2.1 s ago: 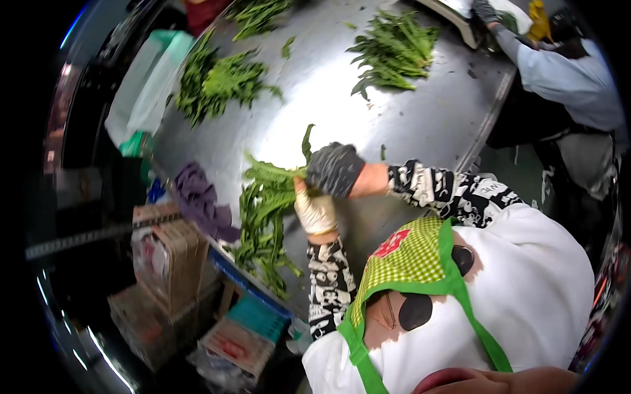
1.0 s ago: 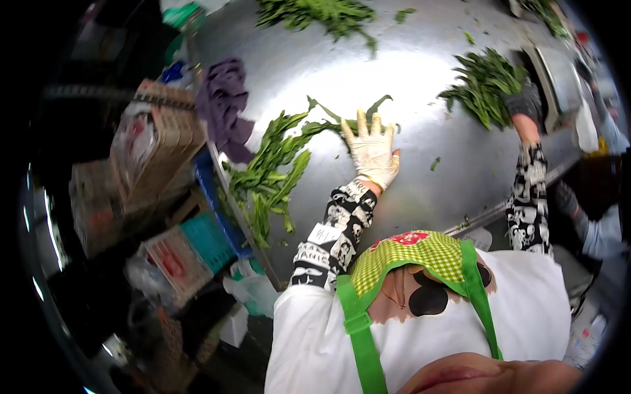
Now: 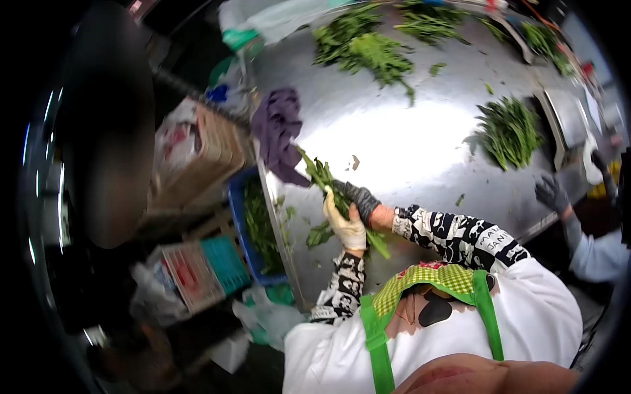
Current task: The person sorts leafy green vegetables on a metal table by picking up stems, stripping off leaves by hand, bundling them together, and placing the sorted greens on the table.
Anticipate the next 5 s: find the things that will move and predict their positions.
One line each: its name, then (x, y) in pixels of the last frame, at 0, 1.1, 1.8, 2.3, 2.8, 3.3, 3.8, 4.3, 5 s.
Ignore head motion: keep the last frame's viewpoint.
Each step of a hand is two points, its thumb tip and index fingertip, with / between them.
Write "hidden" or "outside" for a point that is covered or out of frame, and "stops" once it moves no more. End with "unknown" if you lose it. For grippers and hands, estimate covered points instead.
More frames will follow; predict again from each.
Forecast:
left hand: (357, 203)/(332, 191) (296, 195)/(265, 182) (351, 232)/(343, 213) (351, 233)/(343, 214) (352, 232)/(344, 214) (349, 231)/(343, 213) (351, 232)/(342, 213) (354, 234)/(344, 215) (349, 231)/(340, 214)
right hand: (344, 195)/(336, 182) (439, 215)/(445, 193) (494, 207)/(504, 196) stops

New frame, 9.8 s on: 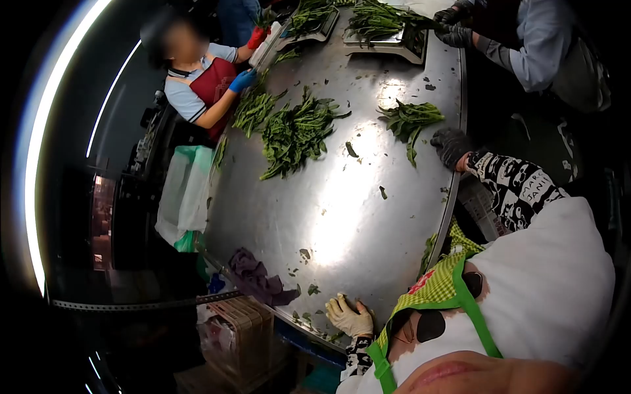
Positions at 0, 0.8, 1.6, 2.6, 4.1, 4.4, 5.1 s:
small green leaf scraps: (307, 318) (307, 318) (307, 319) (295, 312) (346, 323) (352, 322) hidden
left hand: (358, 302)/(340, 296) (357, 301)/(340, 295) (334, 317)/(311, 327) (306, 312)/(300, 308) (350, 326)/(346, 322) (369, 324)/(368, 321) (333, 323)/(311, 339)
right hand: (441, 148)/(437, 141) (441, 149)/(435, 141) (435, 147)/(432, 141) (436, 148)/(431, 141) (429, 144)/(428, 140) (432, 144)/(430, 141) (435, 142)/(431, 139)

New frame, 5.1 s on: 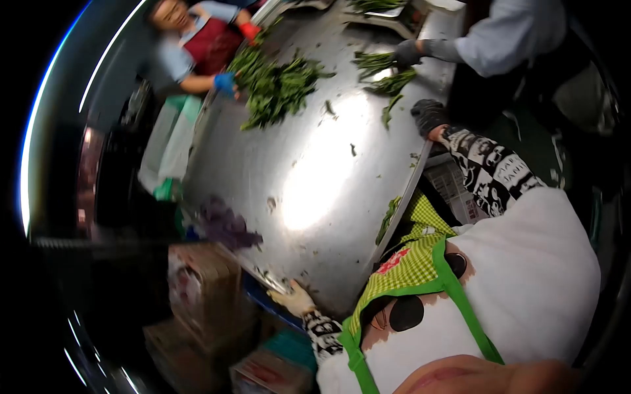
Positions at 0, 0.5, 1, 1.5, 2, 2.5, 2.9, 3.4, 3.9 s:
left hand: (291, 280)/(269, 294) (280, 284)/(285, 294) (281, 284)/(287, 295) (283, 287)/(287, 295) (285, 287)/(288, 297) stops

